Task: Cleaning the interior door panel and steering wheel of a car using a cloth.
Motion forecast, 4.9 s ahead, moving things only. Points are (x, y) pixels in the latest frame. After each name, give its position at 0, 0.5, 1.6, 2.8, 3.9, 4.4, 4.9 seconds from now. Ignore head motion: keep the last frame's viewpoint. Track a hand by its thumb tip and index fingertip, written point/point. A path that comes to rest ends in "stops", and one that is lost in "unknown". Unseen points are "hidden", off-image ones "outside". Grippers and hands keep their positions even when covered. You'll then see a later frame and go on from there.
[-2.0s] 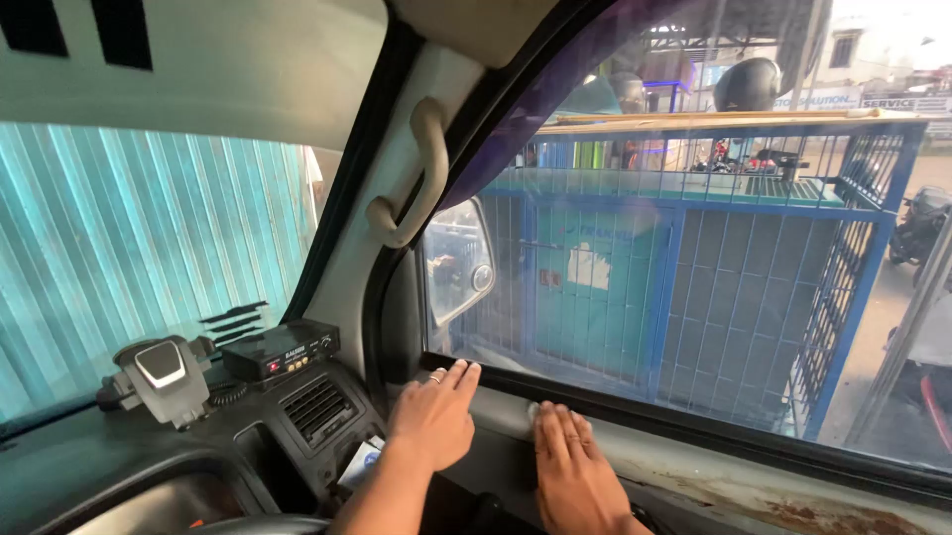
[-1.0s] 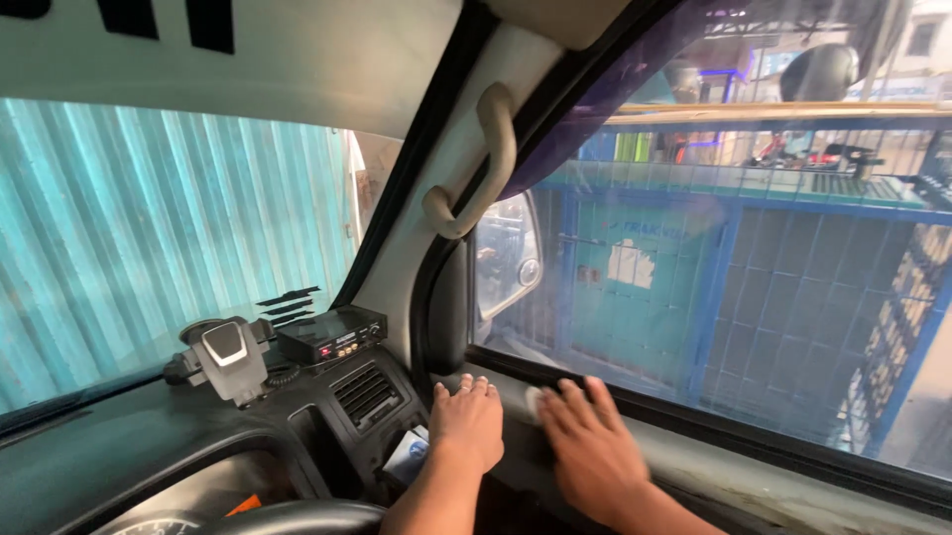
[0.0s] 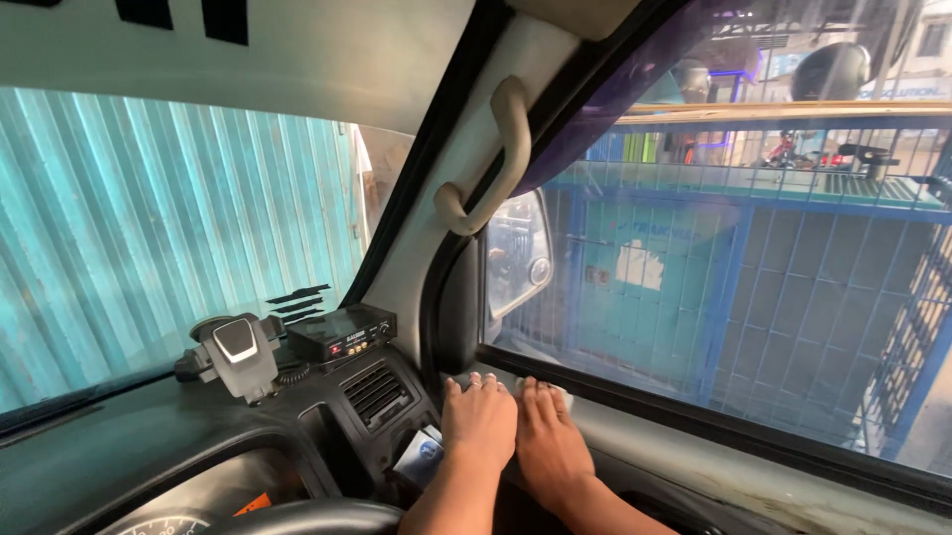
white wiping cloth: (553, 397) (512, 380) (763, 473) (718, 459) (699, 404) (566, 358) (552, 415)
left hand: (498, 415)/(495, 387) (495, 404)/(486, 376) (577, 500)/(556, 437) (558, 507)/(542, 439) (566, 459)/(554, 405) (517, 451)/(505, 404) (517, 450)/(512, 398)
right hand: (522, 440)/(521, 386) (477, 430)/(473, 379) (758, 522)/(735, 471) (763, 532)/(711, 458) (715, 456)/(705, 434) (565, 387)/(566, 382) (578, 430)/(563, 401)

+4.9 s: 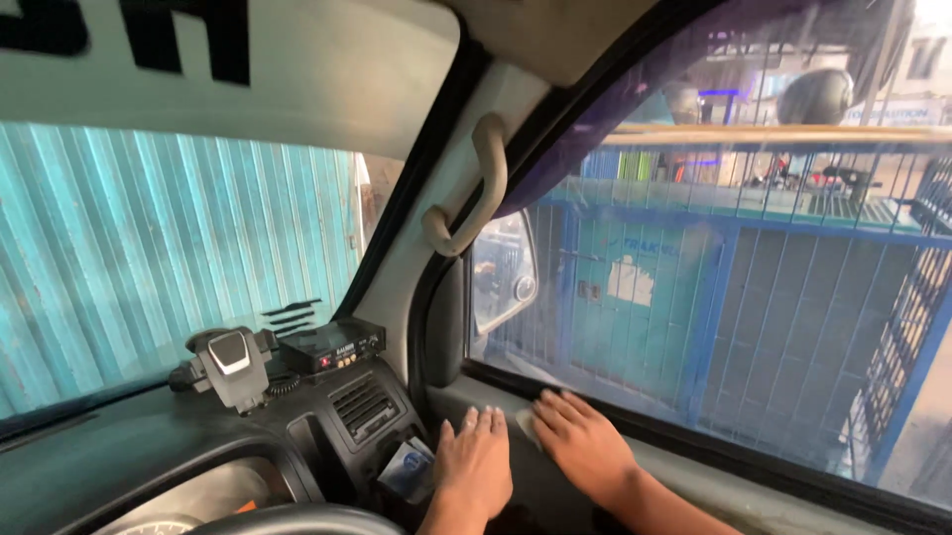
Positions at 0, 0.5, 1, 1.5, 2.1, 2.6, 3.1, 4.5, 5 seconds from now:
white wiping cloth: (530, 425) (560, 448) (538, 446) (518, 444) (543, 501) (493, 420) (522, 452) outside (230, 531)
left hand: (495, 457)/(492, 408) (454, 454)/(456, 393) (484, 463)/(483, 424) (498, 518)/(495, 465) (497, 530)/(494, 459) (473, 469)/(465, 421) (468, 458)/(469, 441) outside outside
right hand: (553, 440)/(540, 412) (575, 485)/(560, 447) (507, 480)/(493, 433) (544, 494)/(522, 444) outside/(543, 492) (510, 463)/(498, 414) (551, 499)/(524, 450) outside/(196, 512) outside

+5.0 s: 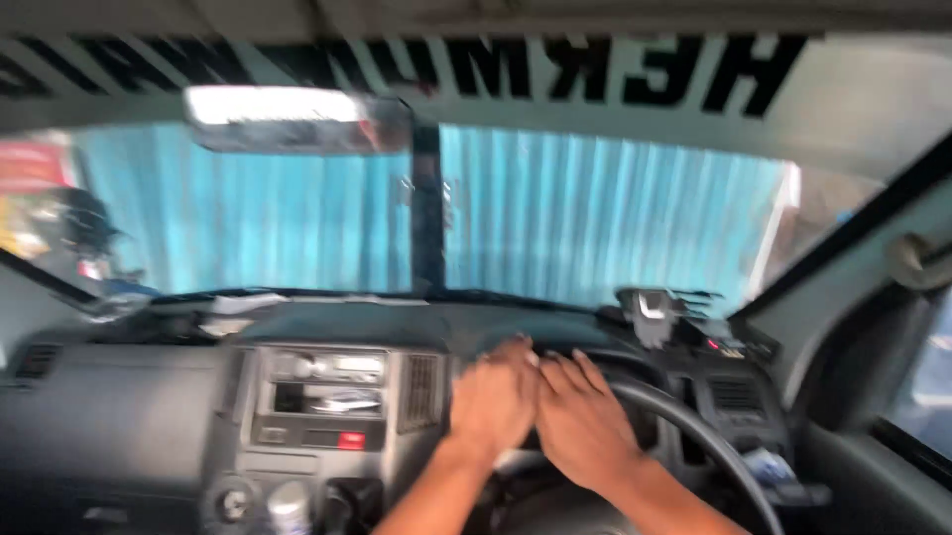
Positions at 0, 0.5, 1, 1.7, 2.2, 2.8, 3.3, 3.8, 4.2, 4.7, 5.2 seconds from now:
white wiping cloth: (627, 396) (632, 392) (522, 373) (650, 394) (528, 386) (656, 404) (527, 381) (596, 387) (621, 395) stops
left hand: (524, 349)/(524, 338) (522, 404)/(516, 357) (512, 395)/(509, 352) (521, 399)/(522, 356) (517, 403)/(517, 361) (521, 403)/(520, 362) (509, 392)/(509, 359) (518, 402)/(515, 369) (506, 392)/(511, 368) (459, 380)/(471, 371) (483, 389)/(489, 378)
right hand: (544, 397)/(538, 364) (641, 399)/(639, 361) (546, 390)/(530, 345) (657, 401)/(663, 381) (538, 389)/(535, 353) (663, 421)/(675, 375) (534, 396)/(536, 355) (615, 396)/(598, 353) (636, 405)/(636, 366) (490, 439)/(480, 394) (641, 407)/(642, 365)

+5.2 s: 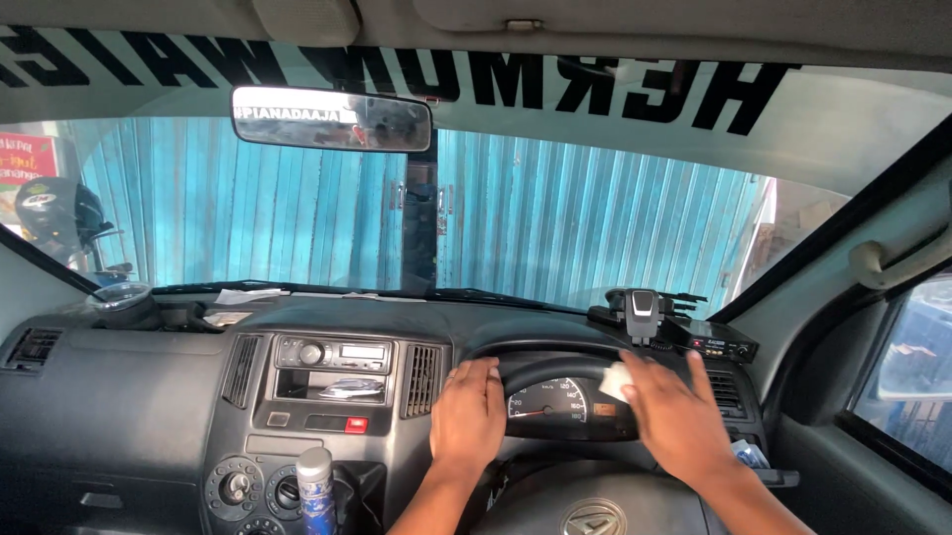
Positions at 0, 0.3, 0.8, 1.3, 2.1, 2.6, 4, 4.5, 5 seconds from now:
white wiping cloth: (616, 382) (593, 375) (530, 379) (674, 408) (637, 381) hidden (675, 403) (658, 505) (628, 510)
left hand: (489, 372)/(493, 365) (484, 367)/(489, 358) (517, 384)/(510, 362) (579, 385)/(570, 354) (529, 405)/(536, 360) (500, 355)/(500, 351) (542, 363)/(532, 374) (575, 356)/(555, 367) (569, 352)/(549, 363)
right hand: (632, 391)/(632, 353) (605, 387)/(607, 356) (541, 386)/(540, 349) (683, 421)/(690, 399) (650, 392)/(649, 363) (489, 464)/(466, 416) (685, 410)/(681, 377) (674, 528)/(654, 506) (646, 520)/(641, 496)

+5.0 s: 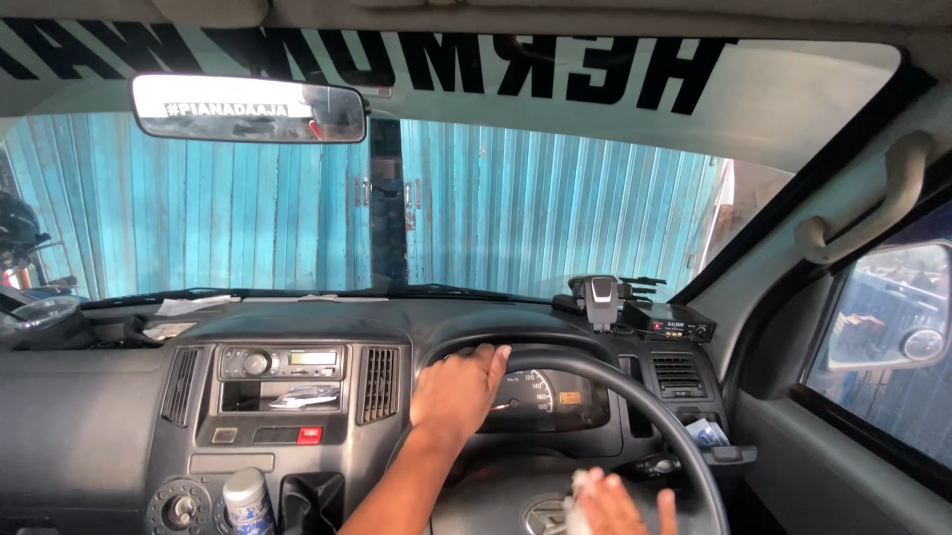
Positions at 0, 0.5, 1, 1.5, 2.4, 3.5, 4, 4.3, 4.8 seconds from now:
white wiping cloth: (579, 502) (485, 504) (565, 485) (572, 495) (589, 467) (525, 504) (505, 506) (592, 455) (549, 504)
left hand: (504, 351)/(488, 362) (498, 348)/(482, 362) (498, 349)/(480, 363) (500, 352)/(481, 360) (501, 372)/(497, 342) (496, 386)/(492, 351) (475, 465)/(447, 399) (481, 463)/(454, 394) (480, 464)/(457, 395)
right hand: (597, 510)/(590, 487) (492, 529)/(490, 497) (550, 521)/(576, 466) (564, 530)/(582, 479) (583, 500)/(603, 452) outside/(549, 514) outside/(536, 507) (590, 514)/(607, 457) outside

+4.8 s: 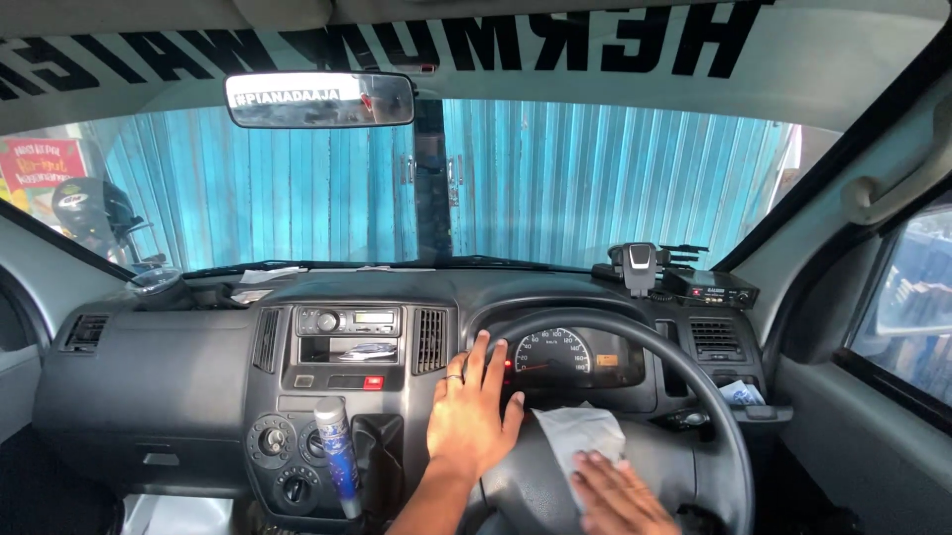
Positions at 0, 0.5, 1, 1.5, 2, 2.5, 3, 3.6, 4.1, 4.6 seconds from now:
white wiping cloth: (580, 441) (525, 465) (618, 445) (577, 462) (586, 457) (596, 452) (503, 471) (588, 454) (571, 491) (539, 497)
left hand: (517, 401)/(497, 343) (517, 401)/(497, 343) (516, 399)/(497, 342) (515, 398)/(495, 343) (509, 389)/(495, 346) stops
right hand: (585, 515)/(578, 472) (540, 504)/(537, 462) (594, 502)/(607, 446) (559, 471)/(553, 469) (540, 456)/(545, 414) (593, 449)/(592, 406) (515, 451)/(524, 413) (590, 420)/(606, 411) (556, 438)/(573, 413) (525, 432)/(548, 425)

